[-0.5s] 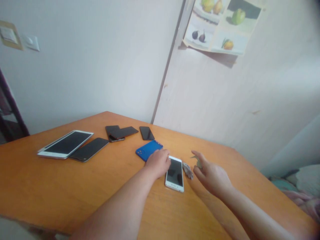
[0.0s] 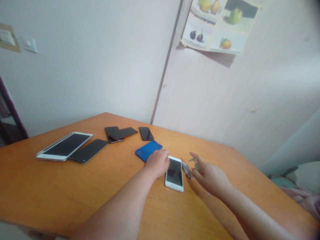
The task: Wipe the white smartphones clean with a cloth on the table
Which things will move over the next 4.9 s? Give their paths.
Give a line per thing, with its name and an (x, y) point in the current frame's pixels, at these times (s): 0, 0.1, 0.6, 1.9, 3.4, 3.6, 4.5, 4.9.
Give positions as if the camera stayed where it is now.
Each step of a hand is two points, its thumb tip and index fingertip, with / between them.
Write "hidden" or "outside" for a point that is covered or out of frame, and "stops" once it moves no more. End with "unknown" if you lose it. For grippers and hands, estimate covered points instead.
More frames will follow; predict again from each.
small clear spray bottle: (197, 165) (194, 167) (189, 165) (182, 138) (169, 130) stops
left hand: (166, 158)/(168, 160) (166, 158)/(168, 160) (166, 159)/(168, 160) (164, 160)/(167, 161) (166, 163)/(168, 162) (166, 163)/(168, 161) (159, 154)/(161, 155) (164, 158)/(165, 158)
right hand: (194, 168)/(192, 154) (190, 168)/(189, 155) (186, 169)/(183, 157) (180, 133)/(182, 133) (170, 132)/(178, 132) (179, 137)/(182, 137) (193, 162)/(194, 170) (185, 169)/(183, 170)

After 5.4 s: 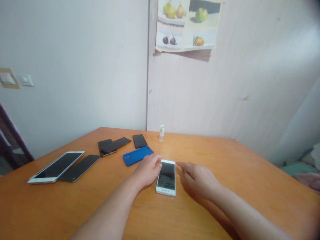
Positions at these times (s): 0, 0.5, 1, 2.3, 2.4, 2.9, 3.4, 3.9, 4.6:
small grey cloth: (181, 171) (181, 171) (181, 171) (181, 171) (185, 171) (177, 172) (168, 173) (171, 167) (175, 167)
left hand: (161, 164)/(163, 160) (160, 167)/(167, 163) (161, 165)/(166, 163) (161, 163)/(166, 163) (161, 162)/(164, 162) (159, 161)/(163, 160) (162, 165)/(167, 163) (162, 165)/(168, 164) (174, 192)/(169, 169)
right hand: (184, 172)/(178, 166) (182, 180)/(172, 175) (177, 181)/(169, 177) (179, 173)/(179, 178) (185, 168)/(186, 174) (188, 170)/(185, 170) (174, 178)/(170, 181) (174, 180)/(168, 173) (177, 176)/(173, 174)

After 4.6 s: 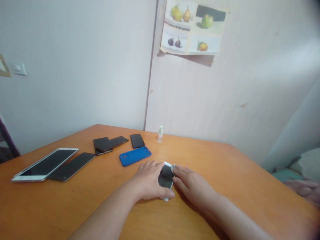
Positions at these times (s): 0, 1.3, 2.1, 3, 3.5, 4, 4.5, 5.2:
white smartphone: (166, 178) (168, 175) (168, 173) (164, 179) (168, 178) (167, 179) (177, 174) (169, 180)
small grey cloth: (174, 169) (170, 179) (169, 177) (170, 170) (177, 166) (177, 165) (158, 175) (180, 168)
left hand: (172, 196)/(167, 171) (161, 189)/(155, 175) (159, 189)/(152, 169) (160, 192)/(154, 169) (162, 193)/(155, 169) (163, 194)/(156, 170) (160, 193)/(155, 168) (164, 196)/(158, 174)
right hand: (175, 179)/(171, 176) (169, 188)/(164, 186) (166, 190)/(160, 188) (167, 181)/(162, 176) (173, 177)/(168, 171) (173, 177)/(168, 169) (163, 188)/(154, 179) (180, 182)/(173, 174)

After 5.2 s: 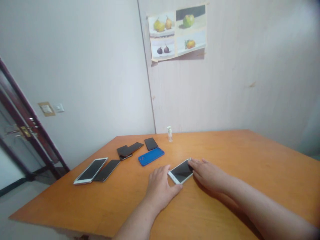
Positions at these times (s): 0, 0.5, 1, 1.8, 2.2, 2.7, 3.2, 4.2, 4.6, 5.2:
small grey cloth: (190, 161) (193, 165) (191, 170) (183, 168) (184, 166) hidden hidden (181, 171) (182, 175) (190, 169)
left hand: (180, 186)/(172, 168) (180, 186)/(173, 170) (180, 186)/(174, 171) (181, 185)/(175, 171) (179, 185)/(173, 169) (178, 184)/(171, 165) (179, 184)/(169, 163) (179, 186)/(172, 166) stops
right hand: (193, 173)/(186, 167) (196, 176)/(191, 175) (193, 166)/(189, 168) (185, 176)/(182, 175) (186, 175)/(182, 167) (180, 176)/(176, 168) (181, 178)/(175, 170) (186, 182)/(180, 175) (189, 186)/(181, 179) (193, 182)/(188, 176)

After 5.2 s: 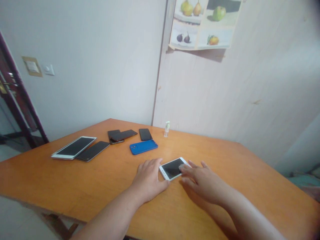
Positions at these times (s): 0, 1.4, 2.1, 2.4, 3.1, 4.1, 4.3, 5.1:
white smartphone: (174, 168) (171, 167) (168, 169) (171, 167) (177, 160) (177, 160) (185, 157) (177, 160)
small grey cloth: (182, 167) (167, 166) hidden hidden (188, 154) (187, 151) (169, 156) (186, 152)
left hand: (167, 181)/(163, 161) (167, 180)/(163, 161) (166, 179)/(162, 160) (163, 177)/(161, 160) (171, 167)/(166, 154) (171, 169)/(169, 158) stops
right hand: (183, 180)/(177, 173) (174, 174)/(167, 168) (174, 171)/(167, 165) (179, 164)/(174, 160) (186, 159)/(182, 157) (185, 158)/(182, 152) (174, 167)/(168, 157) (184, 162)/(181, 153)

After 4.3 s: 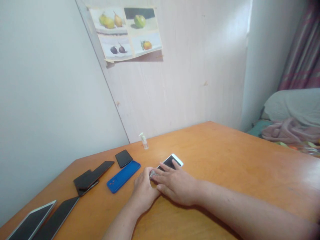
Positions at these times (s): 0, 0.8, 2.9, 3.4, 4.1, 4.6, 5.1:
white smartphone: (170, 163) (164, 172) hidden hidden (166, 169) (165, 170) (170, 163)
small grey cloth: (153, 174) (168, 159) (162, 177) (161, 171) (176, 157) (169, 169) (157, 171)
right hand: (161, 184)/(152, 175) (170, 171)/(165, 162) (168, 193)/(163, 184) (168, 187)/(160, 177) (176, 164)/(176, 164) (172, 170)/(171, 172) (164, 180)/(158, 178)

